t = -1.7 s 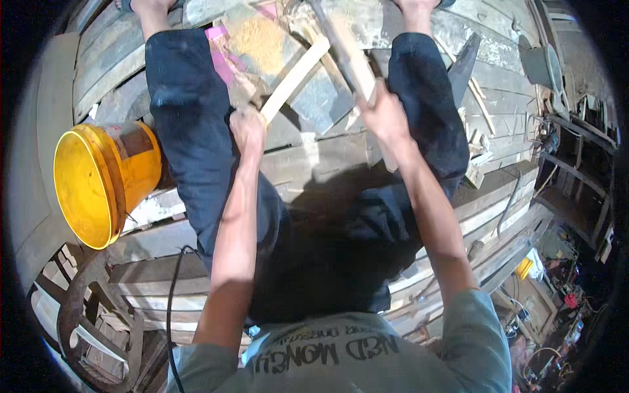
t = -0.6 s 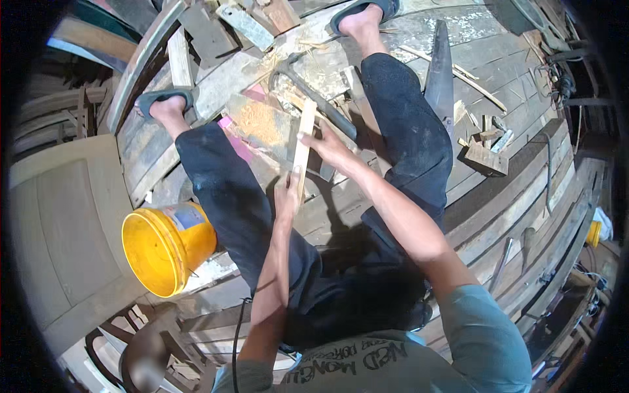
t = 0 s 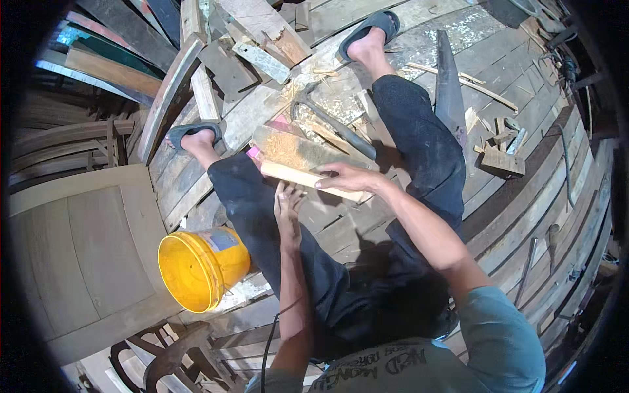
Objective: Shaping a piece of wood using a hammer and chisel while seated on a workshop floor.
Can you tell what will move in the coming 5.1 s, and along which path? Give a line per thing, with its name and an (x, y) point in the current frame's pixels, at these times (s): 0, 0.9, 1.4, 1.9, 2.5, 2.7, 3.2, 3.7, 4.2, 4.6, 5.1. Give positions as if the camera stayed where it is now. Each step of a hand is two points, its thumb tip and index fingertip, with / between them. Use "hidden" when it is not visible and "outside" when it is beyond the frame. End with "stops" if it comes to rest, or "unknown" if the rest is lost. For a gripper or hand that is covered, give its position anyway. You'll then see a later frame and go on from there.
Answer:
pale wood strip: (313, 181) (310, 173) (331, 168) (316, 167) (314, 172) (315, 172) (326, 167) (324, 161) (303, 156) (309, 164) (310, 176)
wooden sanding stick with grey sandpaper: (375, 123) (375, 123) (375, 123) (375, 123) (375, 123) (375, 123) (385, 128) (356, 142) (316, 182) (306, 151) (313, 193)
left hand: (283, 193)/(286, 182) (278, 193)/(284, 186) (325, 202)/(327, 194) (315, 192)/(319, 195) (313, 193)/(318, 195) (314, 192)/(318, 194) (316, 187)/(322, 194) (316, 178)/(329, 186) (301, 186)/(317, 192) (310, 184)/(316, 187) (305, 189)/(314, 194)
right hand: (315, 189)/(313, 168) (333, 162)/(333, 135) (335, 138)/(341, 117) (328, 169)/(318, 154) (327, 186)/(312, 168) (328, 182)/(318, 163) (384, 153)/(391, 131) (364, 155)/(362, 134) (340, 184)/(352, 171) (329, 159)/(343, 147) (332, 194)/(345, 172)

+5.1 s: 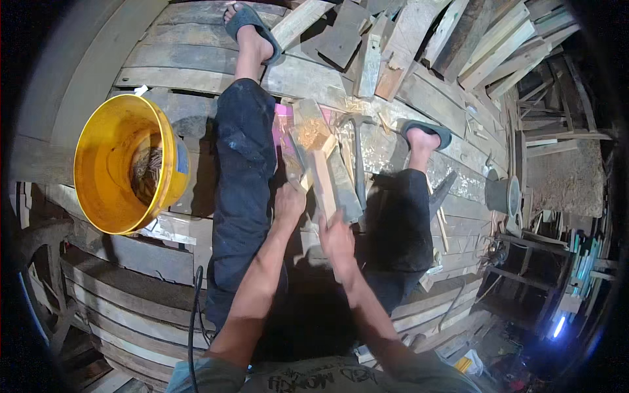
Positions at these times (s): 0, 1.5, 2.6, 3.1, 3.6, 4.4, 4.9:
pale wood strip: (310, 175) (320, 170) (322, 172) (321, 170) (327, 160) (330, 176) (330, 181)
wooden sanding stick with grey sandpaper: (327, 201) (327, 216) (323, 226) (330, 199) (338, 175) (338, 199) (335, 207)
left hand: (298, 181)/(295, 189) (306, 182)/(307, 192) (311, 184)/(313, 192) (308, 184)/(310, 191) (308, 180)/(311, 189) (316, 180)/(320, 196) (317, 183)/(328, 193)
right hand: (326, 210)/(345, 202) (324, 205)/(340, 203) (322, 213)/(340, 211) (325, 197)/(340, 192) (330, 176)/(342, 179) (339, 208)/(348, 198) (339, 218)/(334, 230)

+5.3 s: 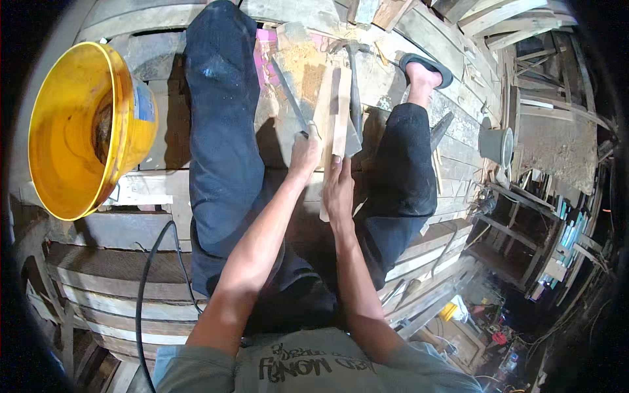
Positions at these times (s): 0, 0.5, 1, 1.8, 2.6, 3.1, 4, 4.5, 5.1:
pale wood strip: (322, 106) (313, 100) (309, 97) (327, 104) (330, 101) (320, 103) (314, 99) (318, 96) (306, 93)
wooden sanding stick with grey sandpaper: (336, 145) (329, 134) (314, 163) (337, 156) (345, 146) (341, 172) (342, 173) (342, 153) (336, 154)
left hand: (311, 122)/(305, 137) (306, 121)/(299, 127) (281, 128)/(303, 135) (310, 130)/(308, 135) (344, 61)/(333, 77) (331, 56)/(322, 68) (325, 44)/(318, 55) (325, 52)/(320, 65) (305, 55)/(307, 49)
right hand: (337, 157)/(336, 155) (321, 162)/(338, 143) (312, 194)/(326, 166) (325, 192)/(344, 165) (342, 187)/(352, 159) (340, 213)/(351, 184) (343, 213)/(354, 186) (343, 197)/(350, 168) (340, 199)/(347, 171)

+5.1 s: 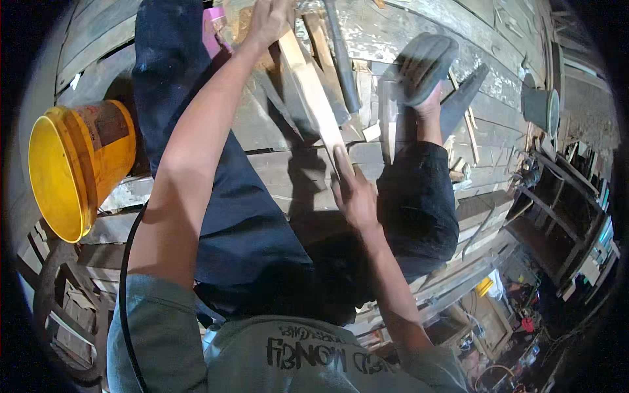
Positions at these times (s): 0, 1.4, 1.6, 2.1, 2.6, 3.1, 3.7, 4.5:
pale wood strip: (293, 59) (302, 54) (310, 58) (314, 62) (301, 67) (301, 59) (309, 64) (313, 71)
wooden sanding stick with grey sandpaper: (325, 128) (332, 136) (336, 146) (344, 132) (321, 97) (320, 94) (338, 161) (354, 162)
left hand: (281, 17)/(282, 10) outside outside outside outside outside outside outside
right hand: (335, 181)/(338, 149) (338, 183)/(345, 152) (342, 191)/(351, 162) (350, 166)/(358, 136) (325, 143)/(332, 115) (330, 142)/(336, 109) (343, 205)/(350, 178) (358, 203)/(366, 177)

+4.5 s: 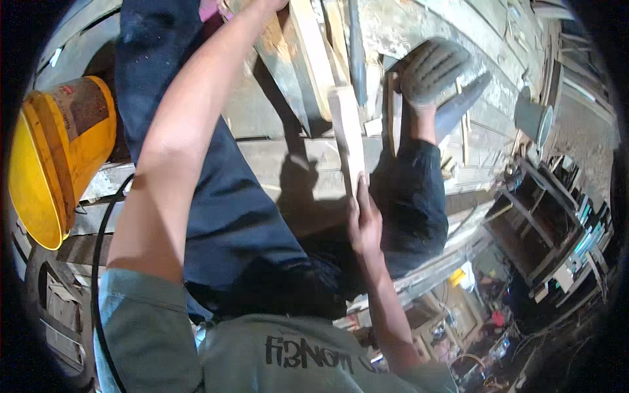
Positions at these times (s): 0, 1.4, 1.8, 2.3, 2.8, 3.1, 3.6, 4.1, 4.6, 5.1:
pale wood strip: (313, 54) (299, 47) (307, 35) (300, 37) (311, 49) (302, 50) (305, 44) (306, 52) (313, 63) (302, 48)
wooden sanding stick with grey sandpaper: (352, 157) (314, 98) (329, 110) (332, 118) (344, 146) (327, 90) (331, 118) (333, 103) (319, 59) (329, 103)
right hand: (354, 199)/(364, 174) (323, 145)/(327, 112) (336, 157)/(342, 128) (339, 166)/(346, 134) (345, 187)/(354, 156) (332, 137)/(341, 105) (335, 158)/(345, 125) (337, 151)/(345, 120) (330, 112)/(336, 78) (335, 155)/(344, 121)

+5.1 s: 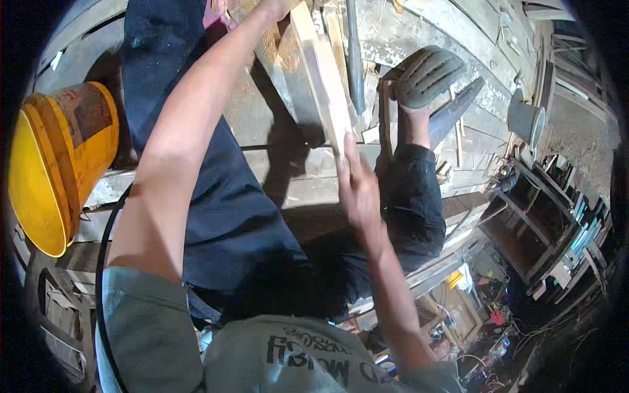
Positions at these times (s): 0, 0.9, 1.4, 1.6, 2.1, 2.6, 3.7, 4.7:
pale wood strip: (310, 57) (320, 59) (323, 61) (320, 74) (300, 56) (309, 49) (282, 50) (302, 59)
wooden sanding stick with grey sandpaper: (337, 113) (351, 164) (349, 146) (341, 103) (347, 158) (343, 157) (336, 168) (325, 98)
right hand: (342, 163)/(351, 131) (355, 203)/(361, 177) (351, 192)/(359, 163) (344, 145)/(350, 115) (353, 196)/(360, 168) (348, 203)/(355, 176) (342, 210)/(348, 176) (321, 157)/(338, 117)

